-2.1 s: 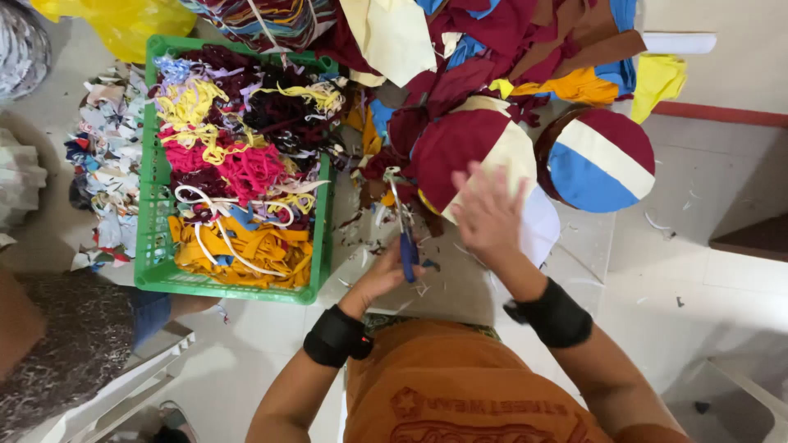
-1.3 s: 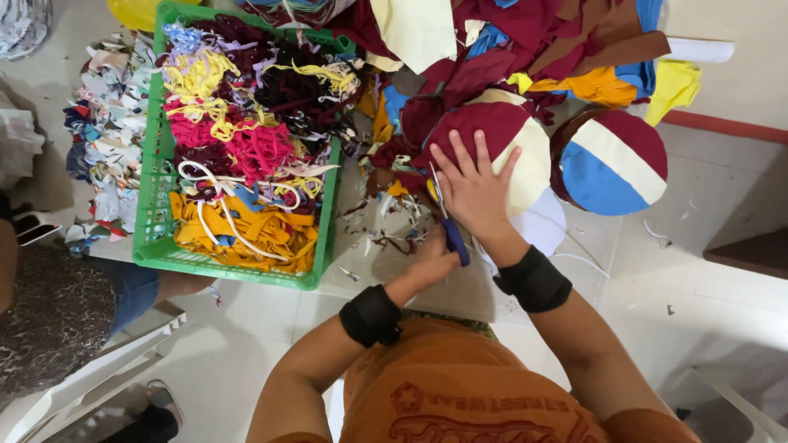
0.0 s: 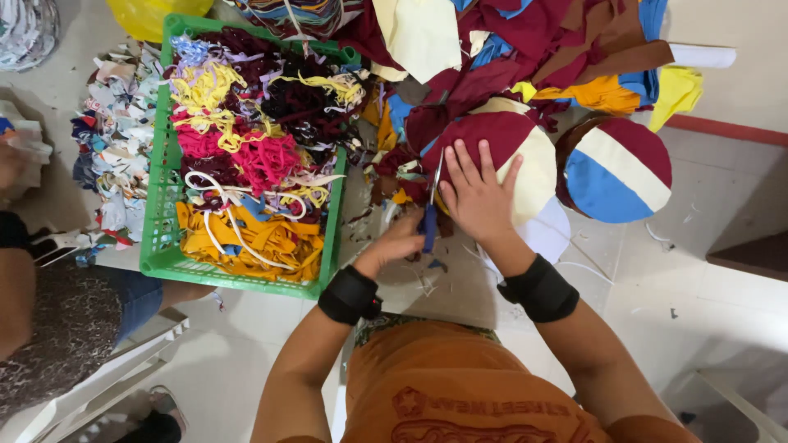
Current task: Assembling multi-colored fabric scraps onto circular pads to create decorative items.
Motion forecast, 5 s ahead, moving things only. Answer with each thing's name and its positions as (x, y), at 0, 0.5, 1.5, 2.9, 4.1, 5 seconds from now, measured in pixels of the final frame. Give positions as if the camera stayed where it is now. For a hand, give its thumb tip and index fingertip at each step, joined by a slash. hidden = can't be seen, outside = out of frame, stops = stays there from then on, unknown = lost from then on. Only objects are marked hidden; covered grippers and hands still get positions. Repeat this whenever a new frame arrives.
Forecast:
blue-handled scissors: (431, 207) (427, 203) (413, 207) (414, 225) (443, 221) (433, 210)
left hand: (430, 240)/(430, 214) (425, 236)/(432, 216) (422, 239)/(428, 216) (426, 264)/(424, 226) (449, 256)/(447, 229) (436, 242)/(436, 221)
right hand: (444, 182)/(449, 149) (444, 182)/(450, 149) (448, 188)/(455, 154) (465, 198)/(473, 165) (449, 176)/(450, 143) (447, 176)/(453, 141)

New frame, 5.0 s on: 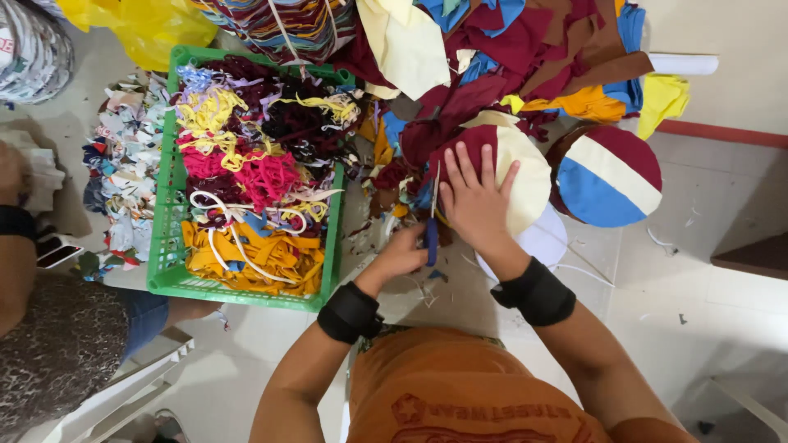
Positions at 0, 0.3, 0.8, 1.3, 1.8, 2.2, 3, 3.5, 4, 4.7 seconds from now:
blue-handled scissors: (432, 219) (434, 210) (432, 208) (427, 201) (428, 186) (428, 190) (418, 223) (433, 201) (431, 195) (409, 170)
left hand: (435, 250)/(435, 230) (435, 241)/(434, 229) (430, 241)/(429, 226) (421, 233)/(428, 223) (421, 214)/(423, 214) (422, 222)/(428, 213) (421, 260)/(425, 233) (424, 232)/(433, 212) (423, 225)/(430, 212) (424, 196)/(423, 179)
right hand: (444, 185)/(448, 152) (448, 195)/(449, 162) (448, 198)/(450, 164) (448, 197)/(450, 163) (448, 198)/(451, 165) (448, 199)/(451, 165) (451, 199)/(453, 159) (453, 201)/(451, 162) (453, 202)/(450, 164) (482, 205)/(516, 160)

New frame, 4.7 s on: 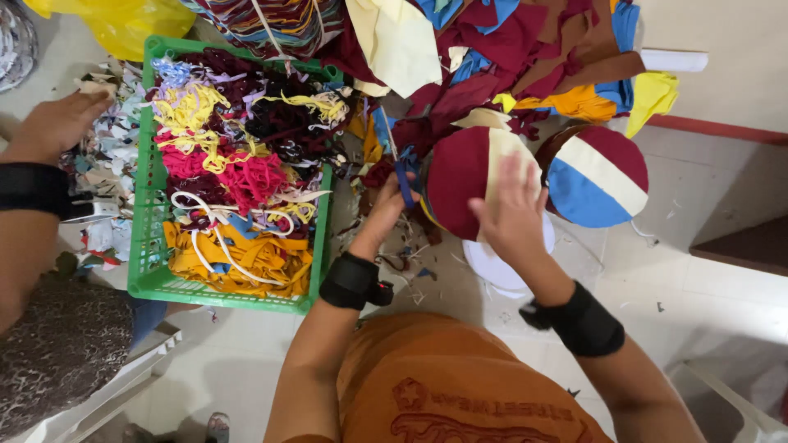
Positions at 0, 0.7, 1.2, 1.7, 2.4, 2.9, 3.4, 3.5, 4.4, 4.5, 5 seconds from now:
blue-handled scissors: (399, 167) (405, 198) (409, 237) (424, 230) (416, 231) (413, 227) (410, 220) (409, 220) (405, 215) (404, 214) (400, 196)
left hand: (414, 195)/(413, 177) (413, 227)/(416, 210) (420, 277)/(411, 243) (432, 264)/(425, 241) (420, 264)/(417, 237) (417, 261)/(414, 235) (416, 247)/(415, 228) (412, 252)/(412, 236) (404, 245)/(404, 235) (405, 246)/(406, 234) (406, 230)/(408, 211)
right hand: (472, 204)/(505, 159) (557, 181)/(541, 171) (435, 212)/(433, 180) (427, 198)/(425, 170) (427, 202)/(424, 169) (430, 206)/(426, 174) stops

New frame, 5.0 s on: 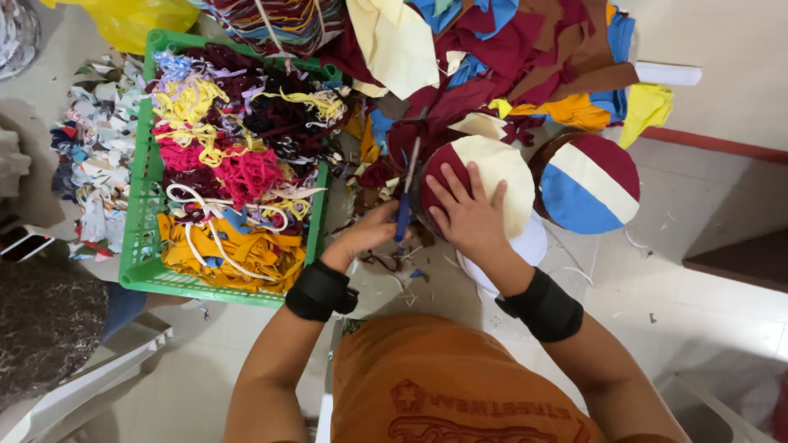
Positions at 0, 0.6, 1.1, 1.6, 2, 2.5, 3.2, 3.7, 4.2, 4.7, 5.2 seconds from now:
blue-handled scissors: (405, 197) (386, 203) (384, 211) (397, 225) stops
maroon and cream fabric circle: (478, 191) (478, 188) (482, 195) (483, 193) (483, 190) (484, 193) (547, 209) (597, 187) (588, 189) (586, 189) (609, 188)
left hand: (408, 232)/(411, 214) (392, 229)/(381, 219) (389, 230)/(365, 218) (416, 201)/(404, 187) (443, 191)/(424, 176) (442, 194)/(428, 185) (503, 206)/(499, 194) (552, 175)/(541, 166) (549, 177)/(536, 165) (548, 175)/(536, 164) (591, 193)/(575, 156)
right hand: (434, 210)/(431, 178) (460, 218)/(459, 186) (511, 215)/(531, 183) (528, 196)/(549, 175) (542, 187)/(548, 170) (540, 190)/(533, 186) (597, 223)/(594, 216) (646, 204)/(645, 200) (632, 204)/(629, 201) (633, 203)/(633, 199) (653, 216)/(655, 209)

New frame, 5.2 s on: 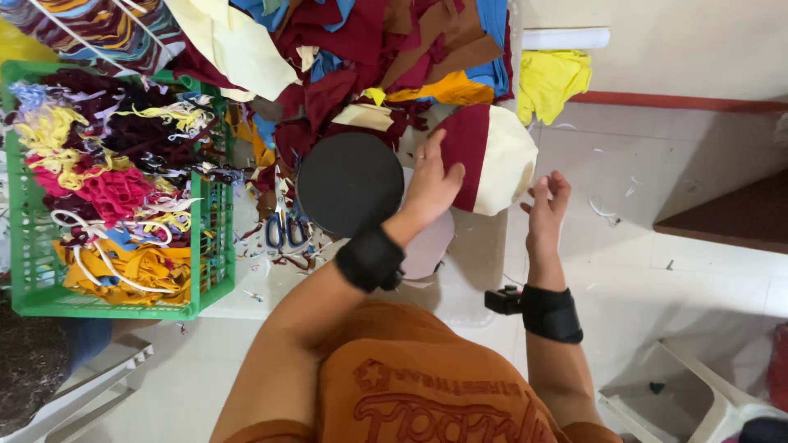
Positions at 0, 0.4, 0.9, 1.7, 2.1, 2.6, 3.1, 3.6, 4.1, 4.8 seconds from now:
maroon and cream fabric circle: (483, 159) (465, 162) stops
white fabric piece: (427, 244) (427, 244) (427, 244) (427, 244) (413, 230) (407, 231) (398, 240) (380, 243) (317, 201) (330, 189)
left hand: (459, 166)/(438, 130) (304, 191)/(300, 173) (235, 220)/(234, 204) (266, 219)/(268, 203) (274, 219)/(276, 203) (279, 219)/(281, 204) (278, 221)/(280, 206) (299, 232)/(297, 201) (290, 214)/(282, 160) (317, 240)/(326, 212)
right hand: (542, 181)/(552, 172) (461, 226)/(478, 207) (365, 252)/(367, 242) (407, 251)/(412, 235) (389, 273)/(398, 228) (387, 282)/(390, 261) (396, 268)/(400, 260) (411, 265)/(405, 259) (352, 248)/(345, 242) (340, 247)/(345, 237)

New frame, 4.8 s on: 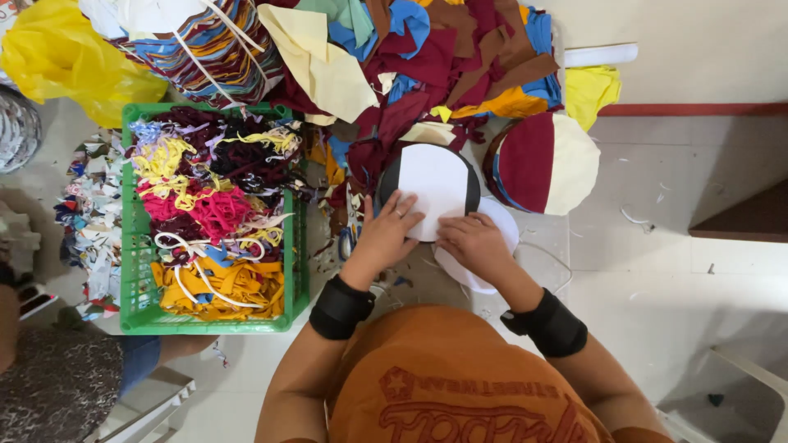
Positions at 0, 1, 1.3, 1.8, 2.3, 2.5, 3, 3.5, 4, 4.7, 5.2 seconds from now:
left hand: (412, 242)/(420, 215) (417, 233)/(410, 202) (405, 231)/(399, 203) (401, 226)/(396, 202) (397, 227)/(391, 205) (398, 226)/(392, 206) (398, 224)/(392, 202) (409, 232)/(413, 207) (407, 230)/(409, 218) (404, 226)/(404, 205) (340, 95)/(308, 72)
right hand: (440, 244)/(443, 234) (455, 231)/(458, 211) (473, 221)/(476, 201) (487, 213)/(489, 196) (518, 203)/(524, 188) (525, 203)/(531, 188) (493, 215)/(495, 200) (467, 220)/(467, 204) (459, 227)/(461, 208) (464, 228)/(464, 209) (452, 193)/(450, 169)

